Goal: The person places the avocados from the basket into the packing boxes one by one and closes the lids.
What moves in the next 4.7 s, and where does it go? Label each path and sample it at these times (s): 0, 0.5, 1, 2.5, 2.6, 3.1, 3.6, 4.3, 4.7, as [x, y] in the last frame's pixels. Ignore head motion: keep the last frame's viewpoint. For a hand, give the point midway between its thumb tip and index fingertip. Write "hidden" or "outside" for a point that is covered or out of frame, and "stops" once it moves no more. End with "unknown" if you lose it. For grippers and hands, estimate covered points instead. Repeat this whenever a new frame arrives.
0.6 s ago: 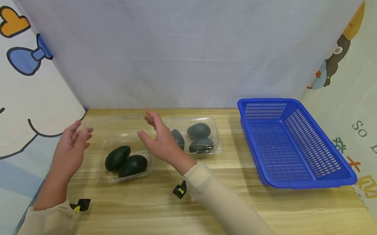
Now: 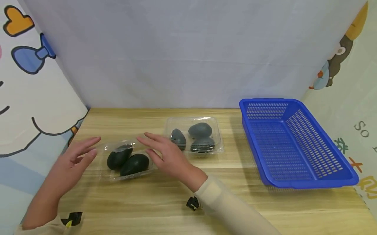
left hand: [102, 144] [108, 157] [110, 161] [103, 164] [103, 164] [102, 164] [101, 164] [101, 167] [100, 167]
right hand: [142, 143] [144, 156] [146, 163] [144, 165] [143, 165] [143, 165] [150, 164] stops

